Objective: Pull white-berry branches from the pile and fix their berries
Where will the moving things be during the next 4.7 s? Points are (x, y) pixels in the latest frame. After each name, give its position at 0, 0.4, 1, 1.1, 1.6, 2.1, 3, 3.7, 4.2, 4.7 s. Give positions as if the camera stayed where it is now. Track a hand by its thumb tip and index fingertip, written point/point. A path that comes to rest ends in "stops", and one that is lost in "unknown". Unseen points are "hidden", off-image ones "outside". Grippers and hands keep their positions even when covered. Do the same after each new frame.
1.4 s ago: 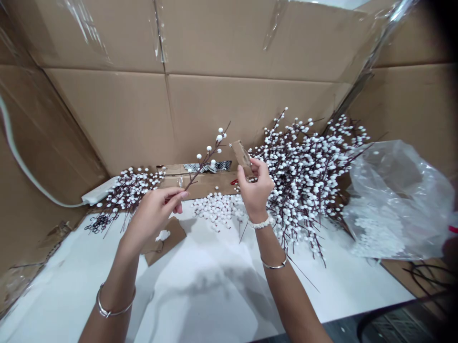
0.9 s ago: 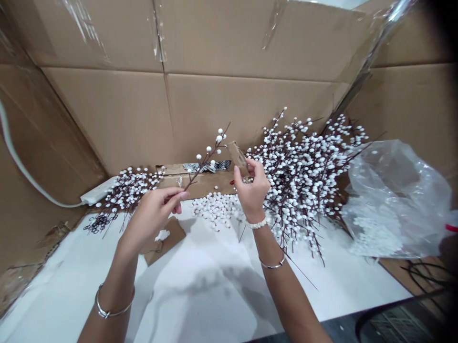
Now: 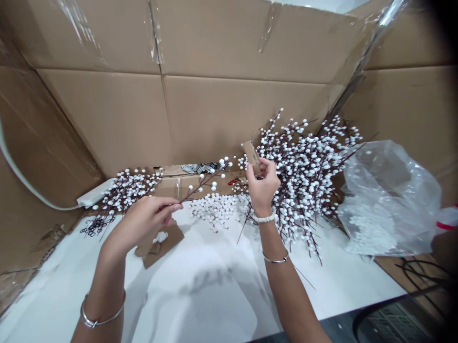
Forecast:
right hand: (252, 166)/(257, 160) (247, 167)/(253, 160) (247, 167)/(251, 161) (247, 168)/(251, 161) (246, 168)/(251, 160) (245, 168)/(251, 161) (246, 165)/(249, 167) stops

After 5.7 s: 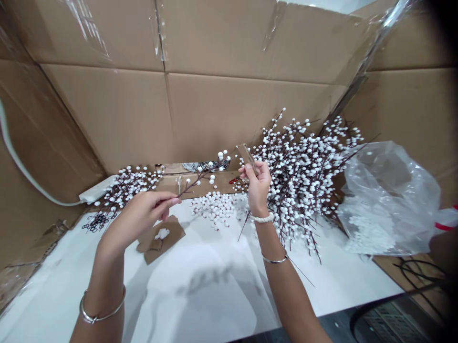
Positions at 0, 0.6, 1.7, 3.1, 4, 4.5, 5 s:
brown branch with white berries: (206, 172) (198, 167) (194, 168) (223, 147) (256, 141) (246, 149) (212, 156)
small cardboard strip: (248, 159) (244, 161) (175, 218) hidden hidden (196, 227) (196, 227)
left hand: (179, 199)/(171, 215) (173, 195)/(163, 213) (170, 196)/(161, 213) (213, 190)/(215, 200) (200, 213)/(201, 213) (211, 190)/(208, 185) (203, 184)/(199, 178)
right hand: (247, 165)/(250, 166) (245, 165)/(248, 168) (179, 218)/(181, 217) (217, 183)/(209, 185) (246, 169)/(241, 170) (237, 172)/(231, 175) (216, 190)/(213, 191)

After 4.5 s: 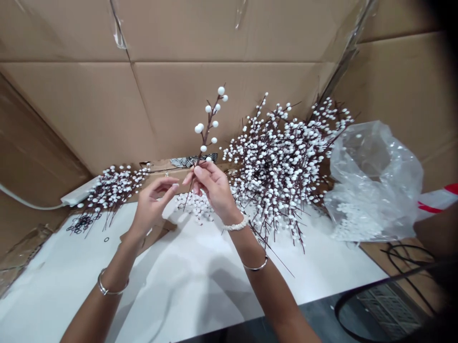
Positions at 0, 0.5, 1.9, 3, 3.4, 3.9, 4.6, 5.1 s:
brown branch with white berries: (205, 141) (168, 152) stops
left hand: (178, 187)/(178, 182) (159, 182)/(157, 176) (163, 185)/(163, 181) (157, 183)/(158, 179) (159, 184)/(159, 181) (160, 185)/(160, 181) (163, 186)/(162, 182) (165, 186)/(165, 183)
right hand: (195, 167)/(193, 170) (172, 188)/(172, 189) (172, 189)/(178, 193) (170, 193)/(178, 196) (169, 193)/(177, 195) (169, 193)/(177, 196) (170, 192)/(177, 195) (171, 190)/(178, 194)

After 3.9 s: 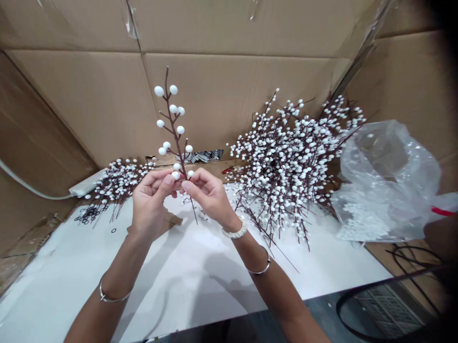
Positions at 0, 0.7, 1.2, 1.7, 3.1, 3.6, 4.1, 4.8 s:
brown branch with white berries: (177, 145) (179, 144) (178, 144) (195, 146) (222, 151) (221, 156) (217, 159) (219, 150)
white foam berry: (176, 175) (178, 176) (179, 177) (187, 169) hidden hidden hidden hidden
left hand: (174, 177)/(172, 173) (176, 178)/(175, 174) (178, 179)/(177, 175) (196, 188)/(198, 193) unknown
right hand: (183, 185)/(190, 189) (184, 184)/(190, 188) (185, 182)/(190, 187) (194, 170)/(190, 176) (222, 157)/(222, 155) (219, 159)/(221, 157) (213, 161)/(215, 158) (216, 157)/(217, 157)

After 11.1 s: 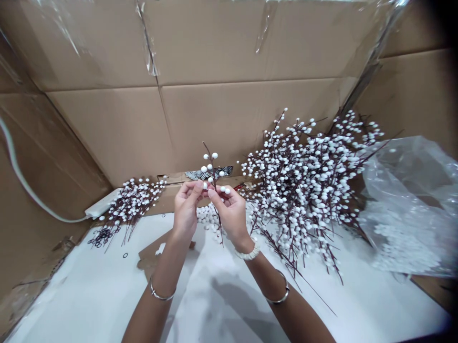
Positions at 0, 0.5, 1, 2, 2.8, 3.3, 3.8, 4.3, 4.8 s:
brown branch with white berries: (215, 182) (216, 183) (215, 183) (212, 185) (223, 172) (243, 185) (256, 186) (254, 187) (230, 194)
left hand: (203, 182)/(200, 186) (206, 183)/(204, 187) (206, 183)/(203, 188) (203, 184)/(198, 186) (222, 208)/(220, 215) (233, 214)/(232, 214) (208, 223)/(214, 224) (214, 213)/(219, 208) (205, 188)/(200, 182)
right hand: (210, 191)/(211, 191) (211, 190)/(211, 191) (210, 191)/(211, 192) (207, 194)/(208, 194) (229, 184)/(226, 173) (252, 171)/(251, 171) (260, 169)/(258, 169) (256, 171)/(256, 174) (225, 185)/(223, 189)

